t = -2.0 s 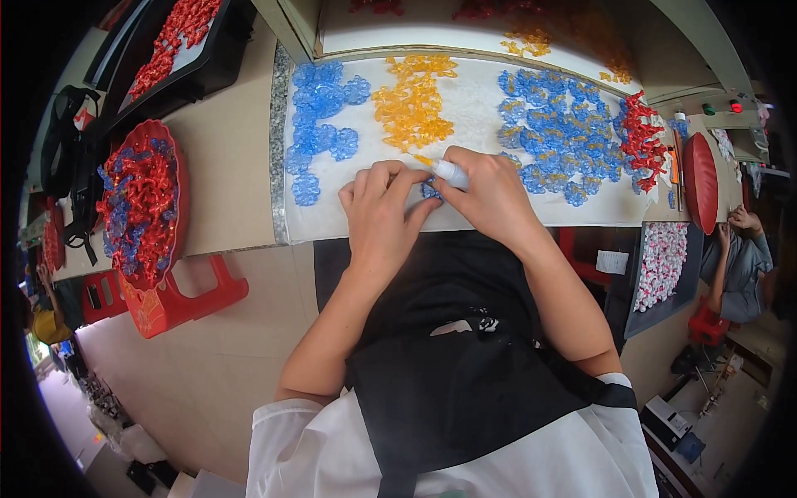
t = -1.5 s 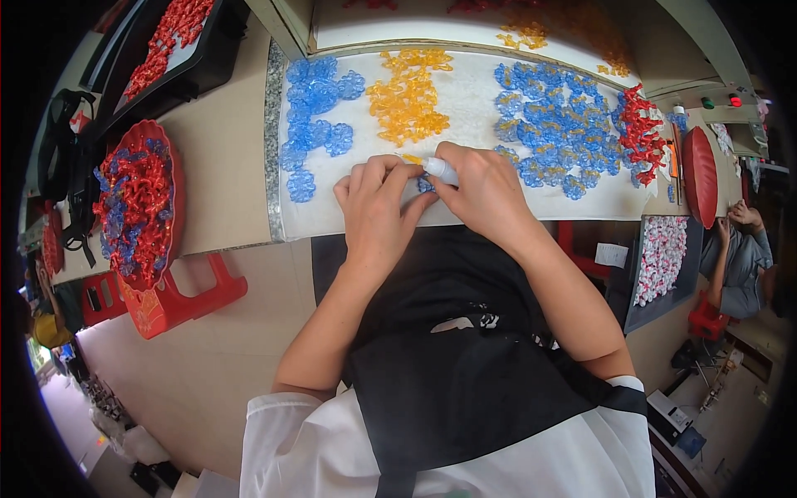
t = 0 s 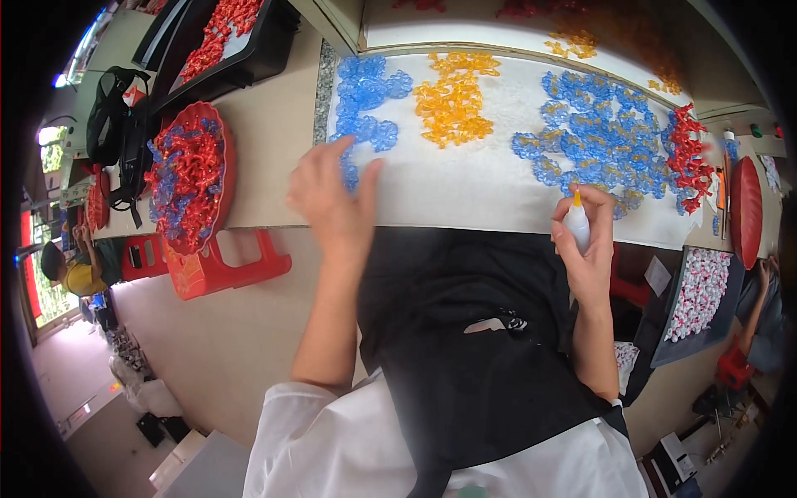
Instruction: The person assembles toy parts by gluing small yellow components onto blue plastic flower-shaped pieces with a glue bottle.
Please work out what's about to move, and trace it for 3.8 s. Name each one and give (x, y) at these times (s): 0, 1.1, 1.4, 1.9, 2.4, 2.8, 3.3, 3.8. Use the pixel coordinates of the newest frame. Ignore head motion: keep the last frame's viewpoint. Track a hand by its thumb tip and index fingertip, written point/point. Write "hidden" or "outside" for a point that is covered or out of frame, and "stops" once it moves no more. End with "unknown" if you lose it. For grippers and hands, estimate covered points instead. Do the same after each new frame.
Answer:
white glue bottle with yellow nozzle: (577, 224) (523, 207) (518, 206) (538, 200) (538, 203) (515, 216) (496, 176) (490, 177)
blue plastic flower piece: (347, 176) (438, 185) (466, 189) stops
small yellow plastic component: hidden hidden hidden hidden (456, 155) (476, 219) (469, 186) (466, 186)
right hand: (553, 225)/(570, 190) (501, 218)/(522, 194) (498, 216)/(518, 195) (516, 212)/(541, 190) (508, 205)/(525, 189) (481, 222)/(486, 214) (476, 185)/(485, 181) (472, 184)/(487, 180)

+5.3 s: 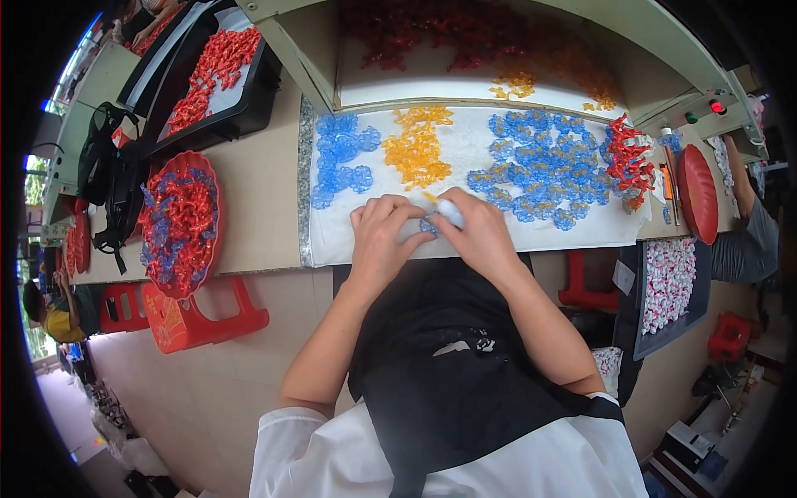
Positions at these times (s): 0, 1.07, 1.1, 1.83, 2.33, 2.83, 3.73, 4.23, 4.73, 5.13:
white glue bottle with yellow nozzle: (448, 212) (496, 234) (492, 234) (494, 221) (467, 227) (464, 227) (476, 209) (463, 198) (464, 200) (458, 205)
blue plastic flower piece: (430, 225) (476, 149) stops
blue plastic flower piece: (321, 197) (402, 212) (404, 215) (418, 222) stops
small yellow plastic component: hidden hidden hidden hidden hidden hidden (405, 181) (422, 204) (418, 210) (418, 212)
left hand: (425, 239)/(419, 216) (398, 217)/(387, 198) (404, 222)/(392, 202) (421, 238)/(409, 210) (418, 239)/(410, 214) (418, 238)/(411, 214) (400, 192)/(391, 180) (420, 213)/(417, 196) (411, 215)/(414, 205) (414, 222)/(411, 208)
right hand: (438, 217)/(448, 205) (476, 240)/(482, 217) (477, 242)/(484, 217) (485, 237)/(489, 208) (454, 241)/(467, 218) (451, 240)/(463, 219) (448, 212)/(452, 188) (428, 207)/(429, 204) (426, 215)/(426, 210) (426, 215)/(430, 211)

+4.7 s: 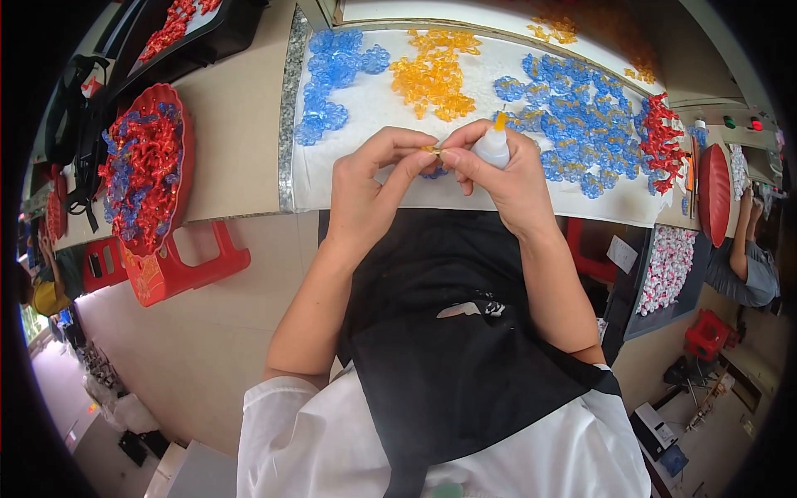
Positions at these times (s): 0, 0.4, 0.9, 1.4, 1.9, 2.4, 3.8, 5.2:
white glue bottle with yellow nozzle: (493, 144) (482, 149) (459, 141) (449, 149) (439, 144) (551, 176) (535, 193) (496, 176)
blue plastic flower piece: (433, 166) (433, 166) (433, 163) (429, 163) (427, 165) (463, 91) (510, 66) (510, 66)
blue plastic flower piece: (308, 132) (308, 132) (308, 132) (308, 132) (308, 132) (308, 132) (445, 163) (441, 162)
left hand: (425, 154)/(429, 142) (426, 163)/(424, 145) (427, 178)/(417, 153) (429, 179)/(415, 155) (425, 177)/(413, 155) (450, 111)/(442, 85) (454, 177)/(444, 148) (432, 177)/(430, 150)
right hand: (444, 157)/(444, 150) (441, 156)/(446, 151) (434, 153)/(445, 146) (437, 158)/(448, 150) (430, 156)/(441, 140) (511, 164)/(520, 146) (504, 191)/(515, 158) (478, 189)/(497, 168)

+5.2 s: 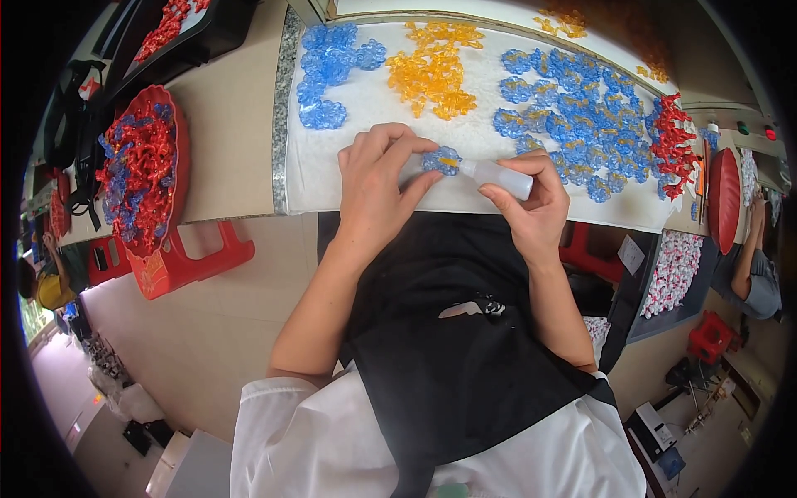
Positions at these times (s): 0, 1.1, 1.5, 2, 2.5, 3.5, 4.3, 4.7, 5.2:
white glue bottle with yellow nozzle: (498, 177) (487, 147) (457, 116) (489, 130) (468, 140) (458, 142) (597, 190) (505, 165) (518, 174)
blue plastic flower piece: (440, 162) (441, 161) (441, 161) (441, 161) (440, 162) (436, 162) (500, 156) stops
blue plastic flower piece: (331, 115) (331, 115) (331, 115) (331, 115) (331, 115) (331, 115) (343, 117) (349, 119) (423, 167)
blue plastic flower piece: (313, 116) (313, 116) (313, 116) (313, 116) (313, 116) (313, 116) (324, 111) (330, 109) (346, 112)
small yellow plastic component: hidden (406, 105) (418, 108) (441, 124) (441, 155) hidden (499, 159) hidden hidden
left hand: (431, 176)/(429, 149) (397, 115)/(391, 109) (404, 102)/(409, 99) (435, 144)/(429, 113) (435, 177)/(426, 151) (434, 173)/(426, 150) (376, 116)/(366, 95) (336, 129)/(326, 116) (413, 190)/(413, 168)
right hand: (479, 191)/(500, 168) (446, 153)/(452, 138) (428, 118)/(429, 95) (448, 132)/(462, 125) (448, 153)/(465, 146) (444, 154)/(460, 145) (572, 185)/(593, 159) (489, 179)/(497, 150) (507, 191)/(514, 152)

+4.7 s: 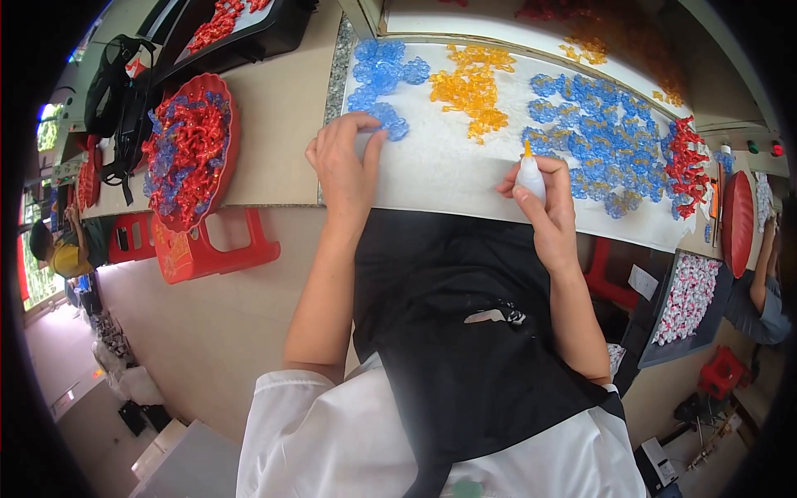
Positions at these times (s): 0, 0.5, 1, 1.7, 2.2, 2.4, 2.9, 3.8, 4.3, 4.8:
white glue bottle with yellow nozzle: (530, 178) (542, 188) (559, 192) (520, 194) (517, 196) (517, 195) (544, 185) (513, 162) (493, 156) (488, 163)
blue plastic flower piece: (394, 127) (457, 175) (462, 171) stops
blue plastic flower piece: (379, 116) (407, 120) stops
small yellow plastic component: hidden hidden hidden hidden hidden hidden (473, 134) (472, 171) (469, 169) hidden
left hand: (381, 135)/(373, 123) (446, 196)/(449, 176) (471, 193)/(481, 154) (462, 189)/(467, 155) unknown
right hand: (515, 190)/(524, 165) (531, 202)/(539, 167) (551, 207)/(569, 182) (502, 206)/(524, 184) (498, 205)/(517, 185) (500, 207)/(522, 187) (522, 195)/(543, 176) (479, 176)/(484, 170) (477, 170)/(484, 156) (476, 172)/(482, 158)

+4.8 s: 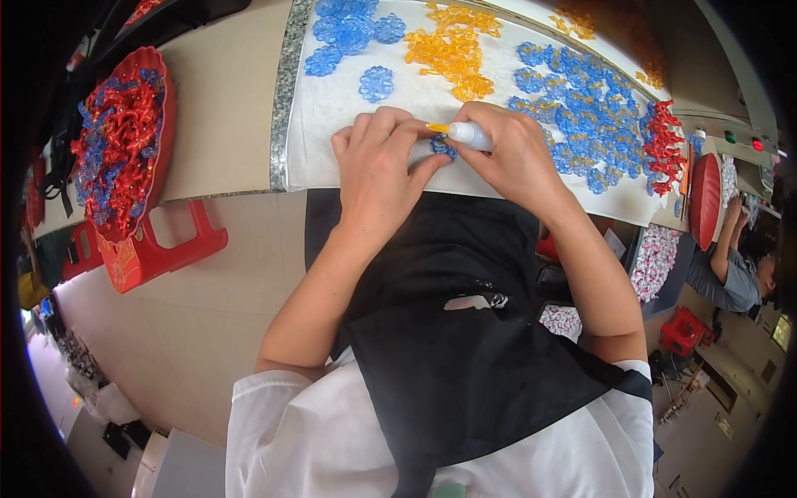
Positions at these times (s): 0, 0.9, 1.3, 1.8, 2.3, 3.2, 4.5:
white glue bottle with yellow nozzle: (467, 134) (458, 117) (460, 116) (447, 117) (601, 175) (525, 168) (491, 159)
blue plastic flower piece: (443, 146) (444, 143) (441, 143) (440, 140) (497, 58) (507, 57) (507, 57)
blue plastic flower piece: (376, 83) (376, 83) (376, 83) (376, 83) (376, 83) (423, 132) hidden
left hand: (438, 160)/(429, 135) (433, 156)/(425, 131) (435, 153)/(425, 129) (431, 150)/(421, 125) (487, 68)/(485, 42) (412, 151)/(405, 116) unknown
right hand: (453, 143)/(460, 128) (449, 136)/(451, 120) (445, 132)/(450, 113) (446, 131)/(447, 115) (566, 161)/(576, 140) (516, 181)/(519, 155) (467, 168)/(493, 148)

